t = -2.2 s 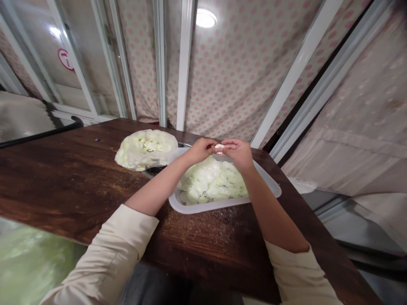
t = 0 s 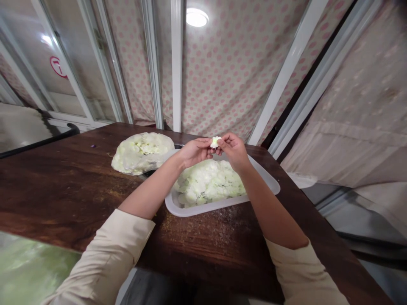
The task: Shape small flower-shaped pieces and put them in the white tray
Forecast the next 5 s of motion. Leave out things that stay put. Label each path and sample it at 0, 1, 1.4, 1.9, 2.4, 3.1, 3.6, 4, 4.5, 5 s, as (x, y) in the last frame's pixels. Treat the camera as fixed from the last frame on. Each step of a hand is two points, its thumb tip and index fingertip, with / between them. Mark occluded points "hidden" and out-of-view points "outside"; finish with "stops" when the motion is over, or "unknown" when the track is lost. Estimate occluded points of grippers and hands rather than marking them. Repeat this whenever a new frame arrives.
stack of pale flower-shaped petal pieces: (216, 141) (215, 141) (214, 142) (214, 146) (217, 145) (215, 146) (210, 143) (205, 143) stops
left hand: (215, 143)/(217, 146) (217, 144)/(215, 146) (215, 145)/(214, 149) (215, 140)/(213, 148) (218, 142)/(215, 149) (220, 141)/(219, 153) (217, 143)/(207, 147) (216, 144)/(206, 144) (217, 142)/(207, 147) (217, 143)/(213, 148)
right hand: (218, 140)/(221, 144) (236, 128)/(219, 144) (225, 131)/(216, 145) (215, 140)/(215, 148) (220, 136)/(218, 147) (216, 138)/(218, 148) (217, 142)/(225, 153) (218, 138)/(220, 144) stops

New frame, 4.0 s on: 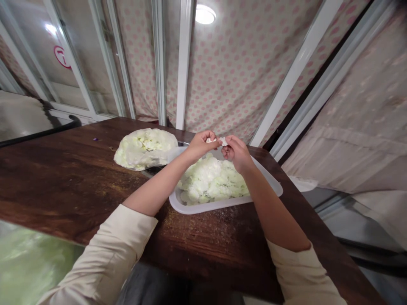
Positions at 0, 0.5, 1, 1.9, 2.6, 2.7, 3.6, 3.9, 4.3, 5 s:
stack of pale flower-shaped petal pieces: (211, 141) (211, 142) (209, 142) (217, 145) (215, 146) (215, 147) (218, 145) (214, 142) stops
thin white flower-shaped piece: hidden hidden hidden hidden hidden hidden hidden hidden (219, 141) (216, 150)
left hand: (223, 143)/(212, 143) (224, 141)/(213, 145) (224, 142)/(218, 147) (221, 138)/(220, 144) (222, 137)/(217, 149) (221, 135)/(216, 149) (223, 142)/(220, 150) (224, 143)/(215, 152) (219, 140)/(214, 147) (222, 143)/(218, 146)
right hand: (225, 136)/(226, 143) (227, 136)/(230, 141) (225, 136)/(228, 143) (233, 135)/(231, 141) (213, 146)/(221, 150) (212, 148)/(220, 151) (221, 140)/(223, 144) (222, 140)/(221, 144) (225, 139)/(223, 142) (223, 139)/(222, 149)

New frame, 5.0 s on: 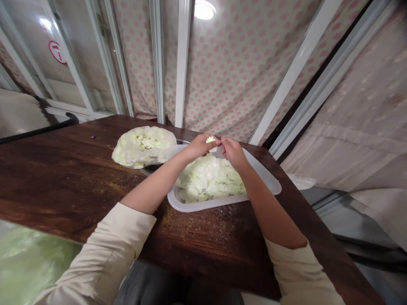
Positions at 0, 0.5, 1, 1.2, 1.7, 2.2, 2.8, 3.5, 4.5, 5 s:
stack of pale flower-shaped petal pieces: (211, 140) (201, 134) (204, 136) (207, 138) (209, 140) (213, 142) (208, 139) (211, 140) stops
thin white flower-shaped piece: (215, 148) (217, 142) (218, 140) (218, 138) hidden hidden hidden hidden hidden hidden
left hand: (221, 141)/(217, 145) (208, 132)/(207, 138) (210, 136)/(212, 139) (211, 137)/(213, 139) (213, 134)/(212, 140) (220, 136)/(213, 148) (218, 140)/(214, 145) (222, 139)/(211, 149) (216, 144)/(216, 147) (221, 144)/(213, 152)

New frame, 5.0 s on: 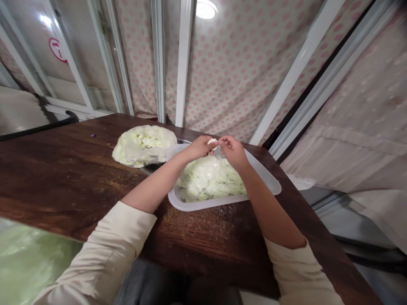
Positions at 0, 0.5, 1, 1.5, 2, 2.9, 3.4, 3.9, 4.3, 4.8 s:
stack of pale flower-shaped petal pieces: (212, 141) (213, 144) (212, 139) (207, 138) (208, 138) (215, 133) (209, 135) (208, 136) stops
thin white flower-shaped piece: hidden hidden (219, 140) (220, 142) (221, 139) (231, 134) (224, 139) stops
left hand: (222, 143)/(213, 151) (223, 149)/(215, 150) (219, 141)/(213, 148) (220, 138)/(210, 147) (221, 138)/(217, 144) (228, 132)/(225, 135) (220, 133)/(218, 136) (218, 135)/(216, 137) (219, 139)/(218, 141) (217, 139)/(216, 141)
right hand: (218, 141)/(218, 144) (218, 140)/(222, 143) (219, 137)/(223, 144) (218, 140)/(223, 146) (222, 137)/(225, 147) (232, 128)/(233, 141) (225, 135)/(228, 144) (224, 136)/(221, 137) (223, 138)/(229, 145) (221, 137)/(231, 147)

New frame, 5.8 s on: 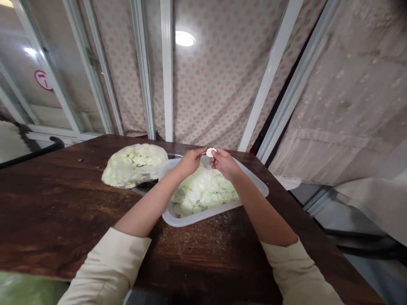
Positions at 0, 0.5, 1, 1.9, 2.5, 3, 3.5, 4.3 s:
left hand: (202, 156)/(210, 150) (207, 148)/(202, 158) (202, 149)/(205, 159) (201, 148)/(200, 154) (196, 144)/(196, 154) (206, 149)/(202, 158) (200, 147)/(199, 156) (199, 150)/(196, 159)

